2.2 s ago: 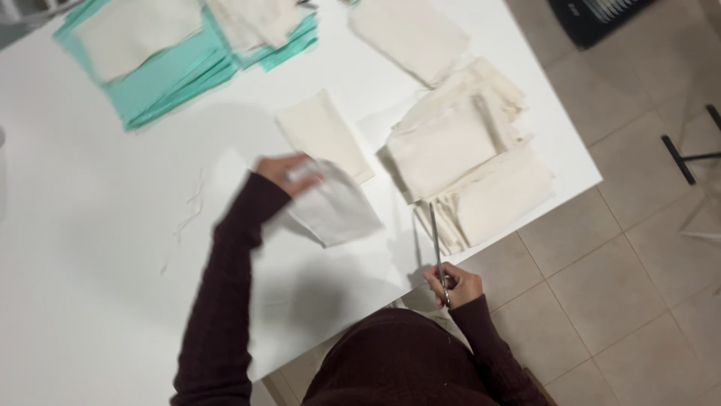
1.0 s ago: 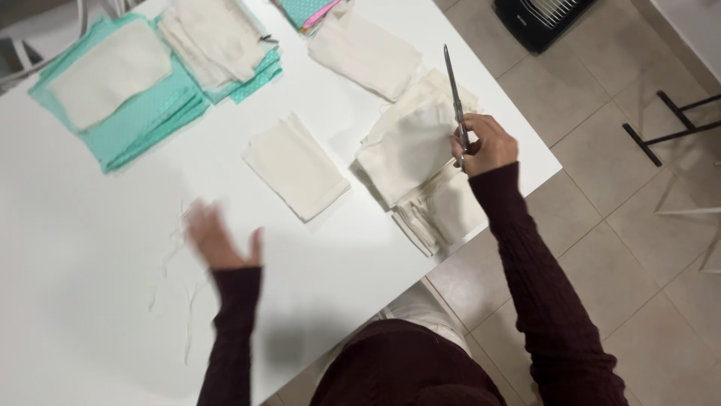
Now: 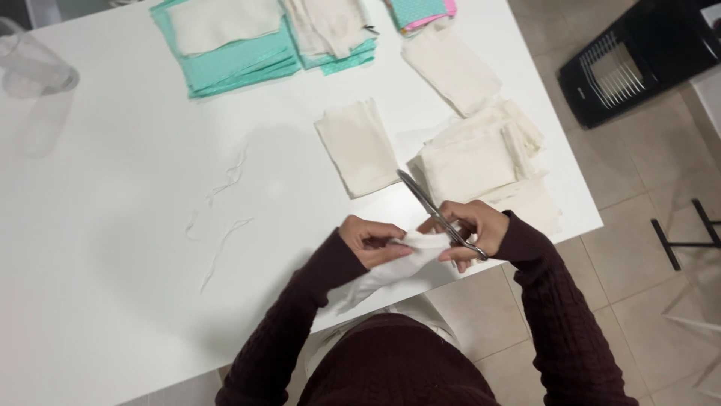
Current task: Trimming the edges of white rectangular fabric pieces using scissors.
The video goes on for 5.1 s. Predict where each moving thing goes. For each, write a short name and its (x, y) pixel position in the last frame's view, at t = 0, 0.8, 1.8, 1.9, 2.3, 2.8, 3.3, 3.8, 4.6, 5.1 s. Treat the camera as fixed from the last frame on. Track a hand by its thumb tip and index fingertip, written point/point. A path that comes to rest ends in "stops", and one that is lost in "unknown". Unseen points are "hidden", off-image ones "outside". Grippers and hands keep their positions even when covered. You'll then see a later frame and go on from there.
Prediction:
metal scissors: (440, 217) (394, 257) (381, 313) (385, 334) (383, 344) (375, 338) (368, 334) (358, 323) (355, 318) (353, 318)
white rectangular fabric piece: (397, 262) (322, 249) (322, 248) (322, 248) (322, 248) (325, 252) (323, 253) stops
left hand: (409, 254)/(406, 248) (340, 313)/(347, 296) (331, 315)/(331, 292) (325, 314)/(327, 293) (325, 317)/(324, 307) (335, 304)/(335, 309) (334, 306)/(334, 309) (333, 308)/(334, 308) stops
right hand: (445, 252)/(447, 234) (403, 277)/(391, 264) (388, 344)/(389, 329) (395, 362)/(395, 347) (390, 374)/(390, 361) (379, 365)/(380, 355) (370, 361)/(378, 356) (360, 350)/(370, 344) (356, 345)/(362, 342) (354, 346)/(364, 340)

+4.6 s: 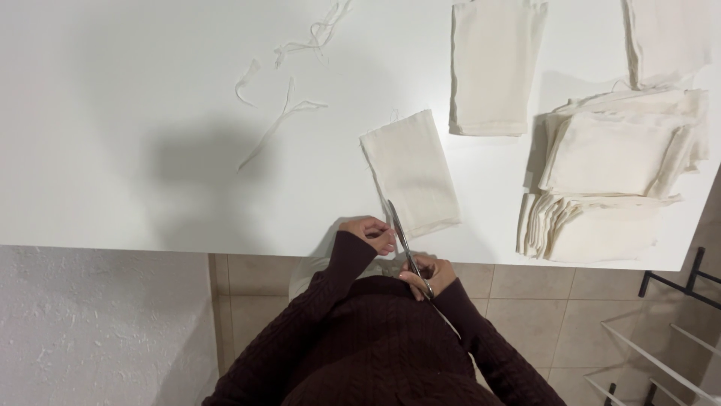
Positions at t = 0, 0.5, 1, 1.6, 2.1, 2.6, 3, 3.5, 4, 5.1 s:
metal scissors: (408, 250) (406, 249) (401, 234) (397, 222) (394, 212) (389, 198) (384, 188) (425, 208) (482, 206) (404, 254)
white rectangular fabric piece: (410, 175) (411, 174) (409, 173) (410, 172) (408, 173) (410, 172) (412, 173) (411, 183) (446, 183) (456, 185)
thin white fabric strip: hidden hidden hidden hidden hidden (376, 190) (374, 189) (275, 136) (233, 112) (233, 112)
left hand: (391, 234)/(390, 233) (391, 235)/(389, 234) (389, 233)/(387, 232) (390, 232)/(387, 232) (392, 236)/(386, 235) (389, 237)/(385, 239) (388, 243)/(389, 242) (241, 142)/(241, 134) (408, 221)/(417, 199) (400, 219)/(396, 218)
right hand: (401, 276)/(406, 275) (399, 276)/(409, 274) (394, 261)/(402, 260) (391, 251)/(401, 254) (388, 239)/(399, 242) (383, 227)/(396, 229) (376, 212)/(391, 218) (408, 235)/(417, 227) (472, 231)/(480, 226) (388, 277)/(396, 280)

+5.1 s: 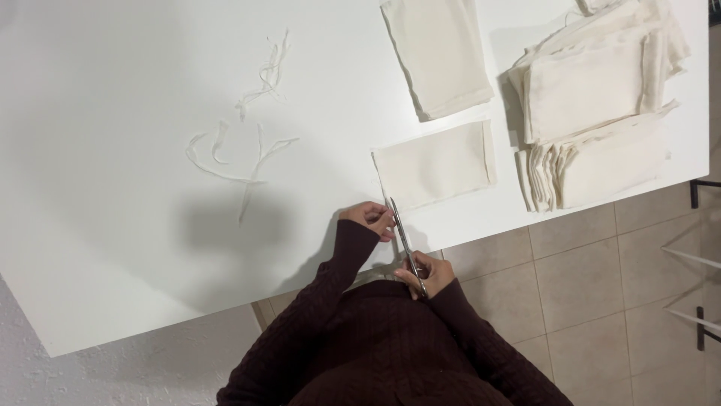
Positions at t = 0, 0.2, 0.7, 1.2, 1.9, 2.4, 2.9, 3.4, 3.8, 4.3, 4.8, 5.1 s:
metal scissors: (407, 247) (407, 248) (404, 242) (400, 227) (394, 209) (392, 197) (391, 195) (497, 142) (484, 143) (475, 128) (525, 201) (561, 227)
white rectangular fabric piece: (435, 166) (435, 165) (433, 166) (432, 164) (433, 163) (433, 163) (432, 162) (426, 162) (422, 157) (425, 61) (428, 33) (409, 34)
white rectangular fabric piece: (590, 90) (590, 90) (590, 90) (590, 90) (590, 90) (590, 90) (590, 90) (590, 90) (590, 90) (590, 90) (590, 90) (577, 112)
thin white fabric strip: hidden hidden hidden hidden (382, 192) (380, 183) (369, 218) (237, 169) stops
left hand: (390, 215)/(388, 215) (391, 214)/(387, 215) (387, 213)/(386, 215) (386, 214)/(385, 215) (386, 217)/(385, 216) (386, 220)/(384, 219) (366, 230)/(362, 228) (351, 162)/(328, 131) (395, 162)/(382, 154) (407, 6)/outside (479, 42)/outside (618, 99)/(639, 93)
right hand: (397, 274)/(407, 275) (396, 274)/(406, 277) (395, 269)/(405, 273) (394, 254)/(403, 258) (387, 235)/(399, 242) (385, 220)/(396, 226) (384, 223)/(396, 227) (478, 162)/(496, 147) (467, 159)/(480, 157) (451, 140)/(461, 145) (495, 215)/(505, 213) (527, 235)/(538, 235)

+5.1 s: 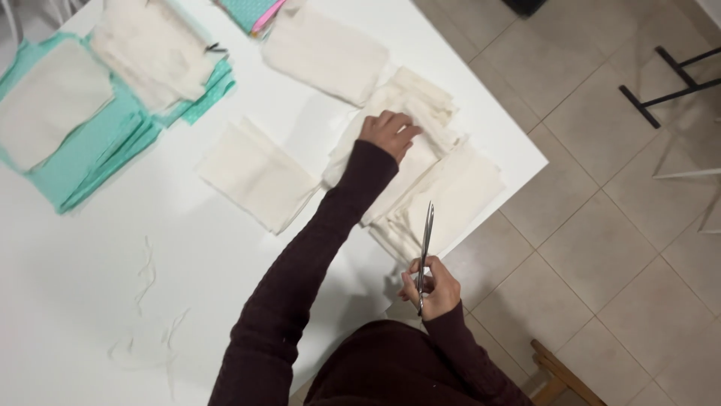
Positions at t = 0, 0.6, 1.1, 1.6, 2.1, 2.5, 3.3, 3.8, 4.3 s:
metal scissors: (425, 257) (474, 255) (351, 231) (313, 257) (345, 262) (321, 271) (310, 284) (299, 336) (292, 338)
white rectangular fabric piece: (389, 161) (403, 201) (293, 263) (259, 263) (261, 257) (259, 270) (245, 278) stops
left hand: (408, 141)/(417, 132) (396, 191)/(392, 183) (253, 258)/(247, 236) (267, 284)/(254, 262) (263, 292)/(249, 270) (268, 315)/(275, 300) (225, 334)/(217, 326) (250, 342)/(257, 339) (246, 340)/(252, 336)
right hand: (401, 278)/(411, 272) (426, 268)/(462, 237) (344, 270)/(353, 246) (323, 287)/(323, 270) (336, 285)/(344, 276) (322, 299)/(322, 284) (321, 314)/(330, 300) (311, 363)/(321, 354) (302, 364)/(315, 357)

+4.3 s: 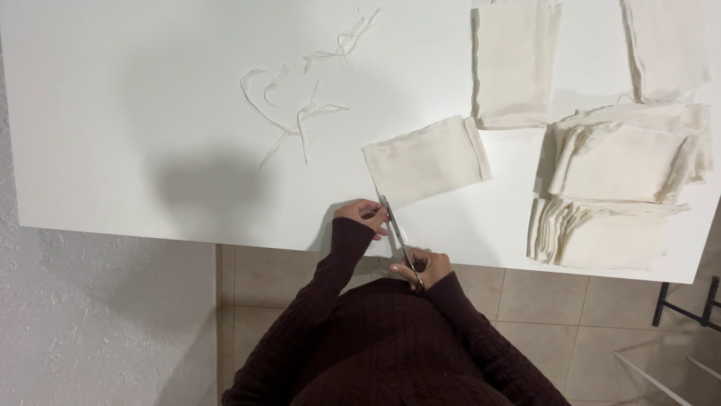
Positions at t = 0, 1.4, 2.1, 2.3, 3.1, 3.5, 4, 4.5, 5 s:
metal scissors: (401, 242) (395, 223) (392, 211) (390, 208) (385, 193) (498, 155) (496, 160) (469, 219) (429, 245)
white rectangular fabric piece: (427, 161) (426, 160) (425, 160) (425, 163) (428, 160) (424, 163) (428, 172) (424, 148) (410, 137)
thin white fabric strip: hidden hidden (376, 190) (374, 189) (370, 179) (294, 129) (283, 125) stops
left hand: (387, 213)/(383, 213) (379, 200)/(378, 202) (377, 203)/(377, 204) (377, 206)/(378, 207) (377, 209)/(376, 208) (309, 147)/(295, 139) (434, 165)/(421, 153) (401, 161)/(400, 169) (373, 207)/(397, 191)
right hand: (393, 268)/(406, 273) (388, 248)/(400, 255) (386, 235)/(396, 239) (383, 232)/(396, 238) (375, 217)/(391, 223) (479, 166)/(489, 160) (473, 183)/(483, 181) (464, 202)/(465, 205) (425, 271)/(435, 273)

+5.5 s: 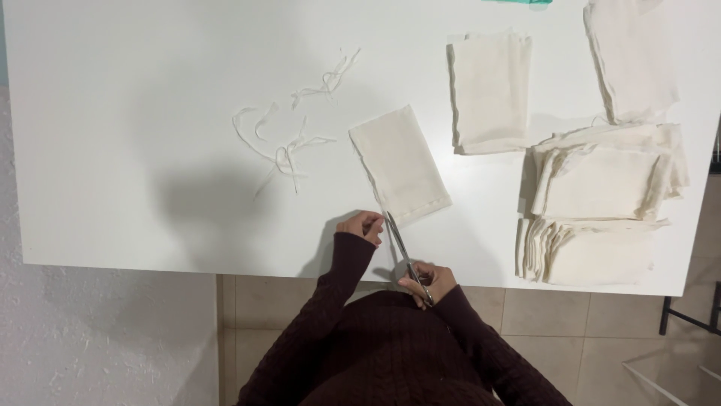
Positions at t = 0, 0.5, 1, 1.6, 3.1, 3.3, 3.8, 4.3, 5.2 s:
metal scissors: (408, 259) (405, 254) (401, 243) (396, 232) (382, 198) (383, 198) (379, 194) (372, 189) (399, 171)
thin white fabric strip: hidden hidden hidden hidden (365, 189) (364, 188) (365, 187) (360, 187) (335, 192)
left hand: (381, 223)/(380, 222) (384, 219)/(381, 218) (383, 219)/(382, 219) (381, 221)/(381, 221) (381, 227)/(379, 226) (379, 227)/(379, 224) (380, 227)/(379, 225) (378, 231)/(377, 227) (339, 213)/(337, 204)
right hand: (401, 282)/(411, 287) (399, 277)/(411, 279) (395, 266)/(406, 269) (392, 257)/(403, 262) (377, 220)/(389, 226) (379, 221)/(393, 226) (372, 214)/(386, 225) (368, 211)/(383, 219) (388, 193)/(398, 193)

